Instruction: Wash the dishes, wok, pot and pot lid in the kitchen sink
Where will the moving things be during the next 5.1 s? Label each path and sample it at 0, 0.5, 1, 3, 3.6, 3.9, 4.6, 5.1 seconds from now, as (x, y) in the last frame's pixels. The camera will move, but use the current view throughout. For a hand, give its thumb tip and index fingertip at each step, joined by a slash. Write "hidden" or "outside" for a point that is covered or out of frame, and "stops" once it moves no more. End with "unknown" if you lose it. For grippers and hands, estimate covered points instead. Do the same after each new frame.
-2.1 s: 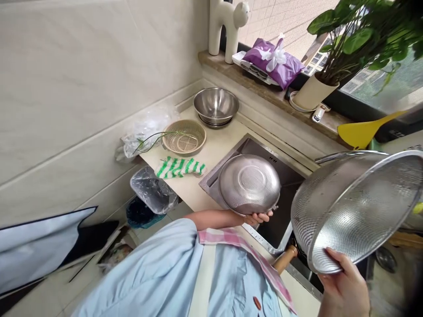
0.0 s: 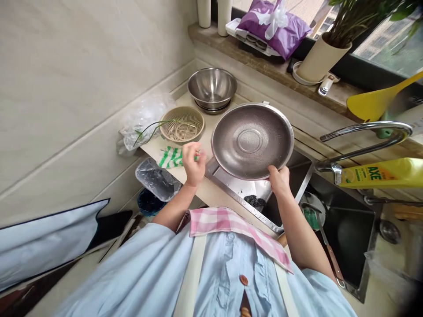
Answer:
perforated steel colander: (252, 141) (260, 135) (264, 141) (214, 80) stops
beige plastic strainer basket: (182, 125) (182, 125) (182, 125) (184, 125) (203, 60) (211, 77) stops
green onion stalk: (159, 123) (159, 123) (159, 123) (163, 124) (102, 106) (143, 59) (208, 70) (207, 71)
green and white striped cloth: (172, 158) (172, 158) (172, 158) (172, 158) (172, 158) (172, 158) (172, 158) (189, 154)
left hand: (209, 150)/(211, 150) (242, 155)/(237, 160) (245, 192)/(237, 189) (178, 121)/(179, 125) (98, 87)/(103, 87) (139, 52)/(143, 59) (204, 77)/(209, 76) (178, 160)/(187, 154)
right hand: (270, 165)/(269, 164) (284, 165)/(282, 157) (288, 165)/(291, 152) (195, 130)/(201, 129) (222, 77)/(220, 77) (226, 83)/(232, 84) (247, 154)/(248, 152) (241, 169)/(243, 169)

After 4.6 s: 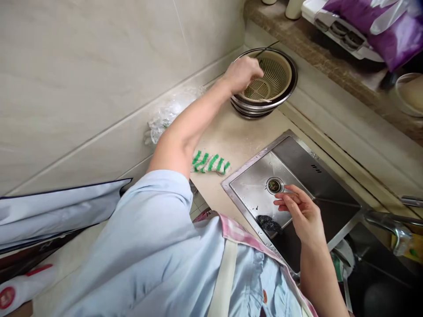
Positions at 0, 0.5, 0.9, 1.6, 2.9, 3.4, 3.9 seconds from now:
green and white striped cloth: (210, 164) (212, 165) (209, 134) (282, 128) (279, 286) outside (256, 258)
left hand: (251, 79)/(257, 78) (199, 167)/(209, 161) (215, 141)/(215, 131) (286, 133)/(291, 126) (270, 293)/(285, 293) outside (250, 262)/(258, 265)
right hand: (285, 195)/(284, 188) (271, 209)/(270, 202) (276, 227)/(276, 220) (302, 289)/(296, 279) outside outside outside

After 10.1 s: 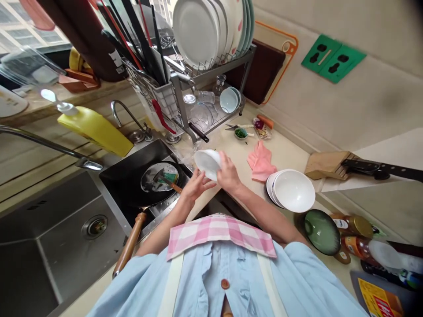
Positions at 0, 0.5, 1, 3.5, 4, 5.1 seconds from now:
small light blue bowl: (209, 164) (230, 104) (227, 98) (226, 103) stops
dark green bowl: (321, 232) hidden hidden (347, 200) (259, 162) (240, 168)
left hand: (208, 172)/(206, 166) (208, 162)/(207, 159) (224, 149)/(223, 150) (308, 184)/(303, 173) (250, 173)/(248, 160) (236, 176)/(230, 164)
right hand: (217, 171)/(216, 154) (241, 109)/(240, 95) (227, 96)/(227, 94) (345, 220)/(343, 211) (310, 184)/(320, 177) unknown

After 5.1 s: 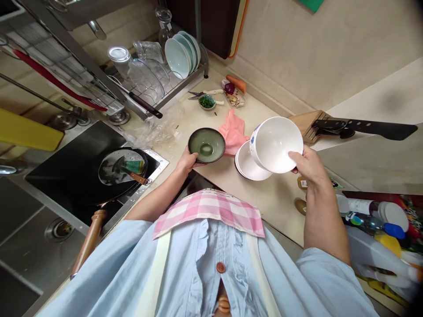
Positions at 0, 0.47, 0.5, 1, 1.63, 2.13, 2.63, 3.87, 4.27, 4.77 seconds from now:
dark green bowl: (206, 145) (198, 147) (198, 147) (205, 148) (190, 147) stops
white bowl with blue motif: hidden hidden hidden (218, 129) (212, 115) (197, 132) (164, 125) (195, 137) (194, 142) (192, 144)
left hand: (202, 155)/(196, 142) (173, 132)/(184, 136) (173, 132)/(184, 135) (199, 152)/(194, 139) (184, 153)/(177, 141) (168, 135)/(169, 134) (185, 127)/(184, 122) (187, 139)/(187, 134) (179, 142)/(181, 135) (175, 142)/(176, 137)

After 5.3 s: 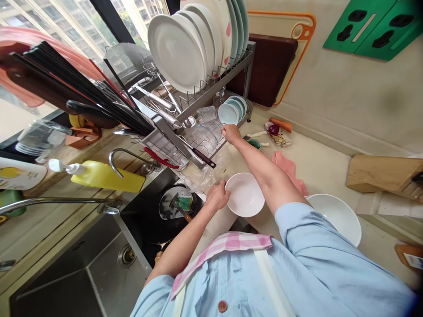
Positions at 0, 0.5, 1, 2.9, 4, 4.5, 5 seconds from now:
white bowl with blue motif: (245, 195) (240, 192) (244, 191) (396, 312) (383, 301) (371, 299) (371, 299)
wide white ceramic bowl: hidden hidden hidden (320, 221) (314, 215) (314, 214) (336, 220)
left hand: (227, 191)/(227, 185) (226, 191)/(227, 184) (236, 199)/(233, 193) (368, 288)/(341, 266) (292, 208)/(292, 197) (302, 204)/(301, 197) (305, 219)/(307, 198)
right hand: (226, 131)/(224, 133) (355, 240)/(359, 255) (352, 262)/(361, 257) outside (414, 316)/(419, 316) (327, 231)/(336, 223) (358, 257)/(343, 224)

